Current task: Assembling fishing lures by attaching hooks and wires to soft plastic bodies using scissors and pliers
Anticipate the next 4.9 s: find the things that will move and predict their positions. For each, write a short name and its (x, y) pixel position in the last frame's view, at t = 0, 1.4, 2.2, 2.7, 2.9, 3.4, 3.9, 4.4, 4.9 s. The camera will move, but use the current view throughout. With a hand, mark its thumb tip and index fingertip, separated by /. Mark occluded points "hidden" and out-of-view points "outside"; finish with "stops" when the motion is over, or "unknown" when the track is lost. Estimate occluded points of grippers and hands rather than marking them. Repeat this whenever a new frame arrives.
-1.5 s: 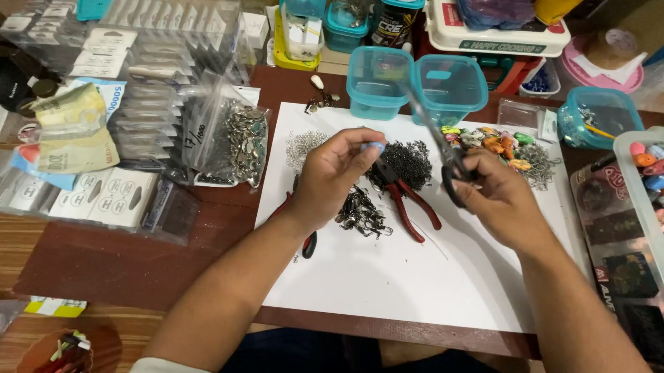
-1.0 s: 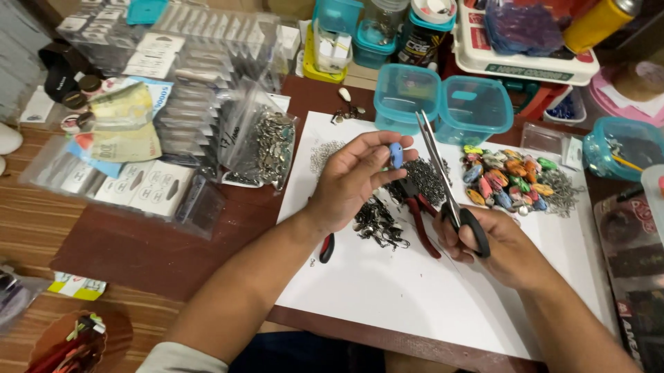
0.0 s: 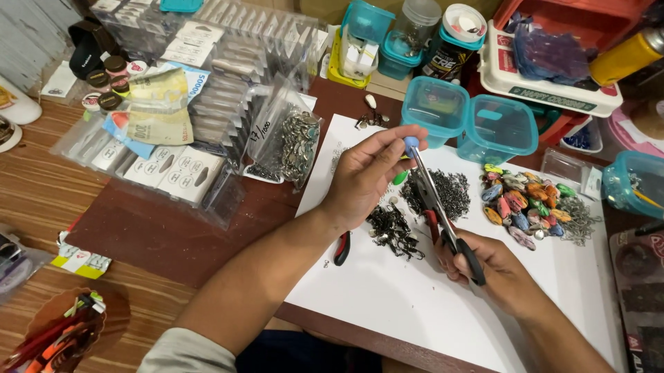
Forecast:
black-handled scissors: (443, 220) (440, 220) (440, 217) (441, 218) (441, 219) (448, 223) (454, 224) (472, 211) (474, 211)
blue soft lure body: (411, 145) (414, 150) (410, 147) (410, 145) (410, 145) (406, 142) (407, 146) (412, 165) (419, 179)
left hand: (398, 149)/(416, 131) (402, 154)/(419, 134) (401, 152)/(415, 134) (400, 152)/(416, 132) (401, 152)/(416, 132) (395, 146)/(412, 125) (398, 150)/(411, 134) (405, 166)/(417, 152) (412, 179)/(425, 170)
right hand: (457, 255)/(441, 265) (449, 253)/(445, 268) (447, 256)/(445, 266) (448, 256)/(443, 266) (448, 256)/(444, 269) (462, 259)/(449, 267) (469, 260)/(455, 271) (481, 258)/(498, 252) (485, 260)/(507, 246)

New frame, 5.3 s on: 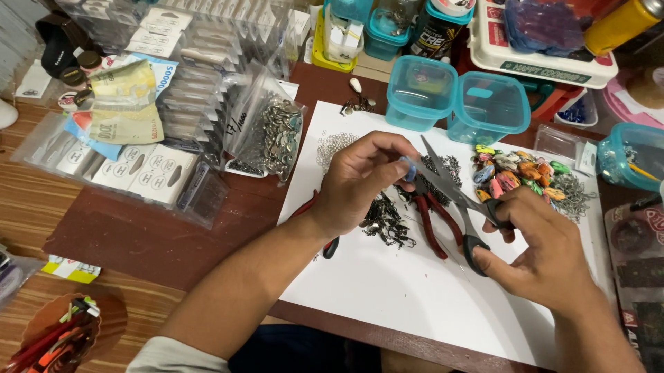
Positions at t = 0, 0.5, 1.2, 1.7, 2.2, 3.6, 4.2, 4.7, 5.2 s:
black-handled scissors: (461, 200) (454, 202) (454, 203) (452, 203) (451, 201) (465, 197) (486, 189) (491, 191) (492, 201)
blue soft lure body: (409, 169) (418, 176) (423, 178) (422, 178) (421, 176) (420, 176) (419, 162) (425, 165) (418, 168)
left hand: (404, 169)/(411, 157) (411, 185)/(412, 164) (413, 191)/(414, 169) (414, 189)/(412, 168) (415, 190)/(412, 169) (412, 175)/(420, 160) (418, 181)/(416, 154) (424, 185)/(424, 160) (420, 179)/(422, 170)
right hand: (474, 248)/(498, 233) (466, 247)/(491, 230) (465, 247)/(491, 231) (463, 248)/(490, 234) (463, 245)/(491, 232) (477, 245)/(498, 236) (485, 234)/(506, 238) (498, 233)/(505, 242) (508, 237)/(525, 249)

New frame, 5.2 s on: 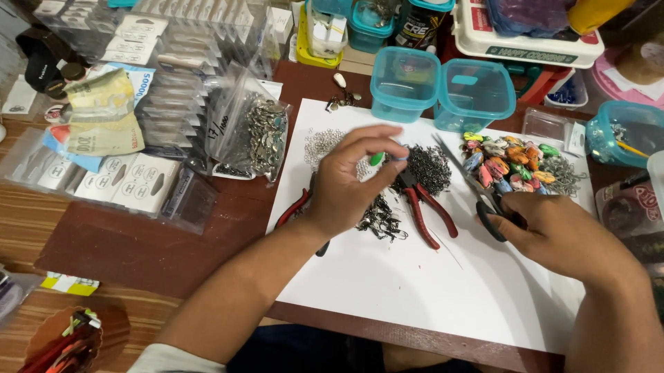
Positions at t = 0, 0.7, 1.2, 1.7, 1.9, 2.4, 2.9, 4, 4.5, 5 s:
black-handled scissors: (474, 186) (482, 201) (446, 173) stops
blue soft lure body: (398, 157) (381, 135) (383, 157) (397, 155) (401, 157) (404, 160) (410, 165) (399, 169) (392, 179) (384, 189)
thin metal wire: hidden hidden hidden hidden hidden (419, 231) (429, 203) (435, 190) stops
left hand: (401, 169)/(403, 160) (386, 152)/(388, 122) (395, 162)/(396, 156) (397, 170)/(408, 141) (401, 174)/(412, 141) (402, 178)/(413, 142) (409, 187)/(420, 145) (404, 182)/(415, 158) (422, 186)/(428, 183) (422, 187)/(430, 185)
right hand: (497, 222)/(515, 233) (495, 233)/(520, 237) (505, 233)/(524, 219) (417, 238)/(415, 221) (412, 238)/(414, 227) (419, 236)/(426, 235) (439, 211)/(436, 208) (455, 198)/(451, 192) (448, 206)/(447, 200) (443, 207)/(442, 199)

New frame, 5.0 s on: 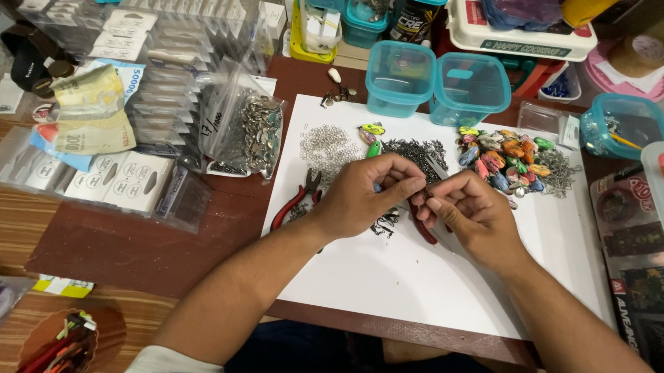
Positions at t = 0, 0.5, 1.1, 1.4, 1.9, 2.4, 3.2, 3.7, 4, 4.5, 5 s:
blue soft lure body: (377, 188) (374, 185) (355, 169) (352, 167) (348, 164) (359, 176) hidden hidden hidden hidden hidden
red-handled long-nose pliers: (417, 202) (417, 202) (417, 202) (411, 190) (464, 169) (451, 184) (447, 185) (402, 206) (402, 205) (405, 209) (405, 222)
thin metal wire: (426, 193) (422, 188) (401, 158) (398, 152) (395, 148) (408, 166) (415, 173) (399, 147) (400, 149) (403, 163) (403, 201)
left hand: (414, 185)/(421, 183) (411, 180)/(419, 178) (396, 159)/(399, 152) (393, 156)/(394, 148) (389, 153)/(391, 143) (399, 166)/(402, 156) (397, 163)/(405, 161) (386, 146)/(400, 138) (385, 153)/(398, 146) (392, 157)/(406, 153) (402, 176)/(408, 177)
right hand: (435, 205)/(434, 196) (429, 203)/(433, 186) (412, 223)/(430, 188) (411, 219)/(425, 181) (464, 197)/(445, 179) (430, 201)/(431, 191) (433, 197)/(428, 181) (424, 218)/(397, 218) (423, 218)/(397, 222) (424, 222)/(404, 237) (428, 240)/(429, 264)

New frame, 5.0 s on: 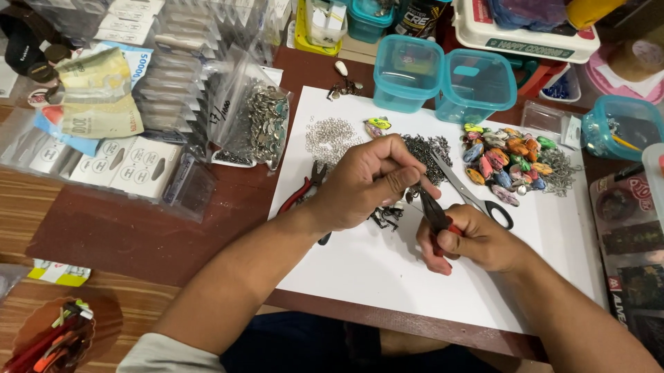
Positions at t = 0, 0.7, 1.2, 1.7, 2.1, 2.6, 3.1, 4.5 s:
red-handled long-nose pliers: (439, 221) (477, 184) (486, 173) (488, 189) (473, 203) (472, 204) (470, 202) (466, 204)
thin metal wire: (416, 199) (431, 183) (434, 201) (425, 190) stops
left hand: (417, 174)/(422, 175) (420, 172)/(422, 169) (423, 199)/(425, 194) (418, 189)/(433, 168) (420, 190)/(437, 168) (419, 191)/(441, 173) stops
right hand: (440, 239)/(438, 263) (440, 195)/(441, 185) (455, 185)/(451, 178) (477, 206)/(473, 187) (475, 220)/(462, 190) (469, 222)/(461, 201) (465, 219)/(459, 196) (459, 222)/(454, 204)

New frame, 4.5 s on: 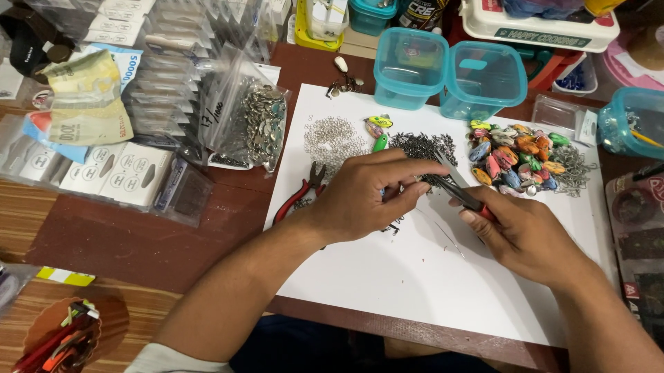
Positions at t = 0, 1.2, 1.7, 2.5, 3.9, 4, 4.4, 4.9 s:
red-handled long-nose pliers: (473, 203) (471, 209) (495, 193) (475, 192) (479, 206) stops
thin metal wire: (425, 186) (425, 191) (421, 201) (434, 191) (422, 198) (423, 198) (423, 202) (422, 204)
left hand: (422, 192)/(445, 173) (419, 190)/(442, 178) (417, 189)/(421, 177) (424, 181)/(425, 176) (427, 186)/(416, 185) (428, 187)/(416, 186) stops
right hand: (466, 222)/(460, 203) (460, 226)/(460, 215) (472, 203)/(468, 180) (441, 207)/(447, 197) (491, 217)/(480, 190) (490, 216)/(479, 193) (495, 219)/(483, 195) (499, 215)/(484, 190)

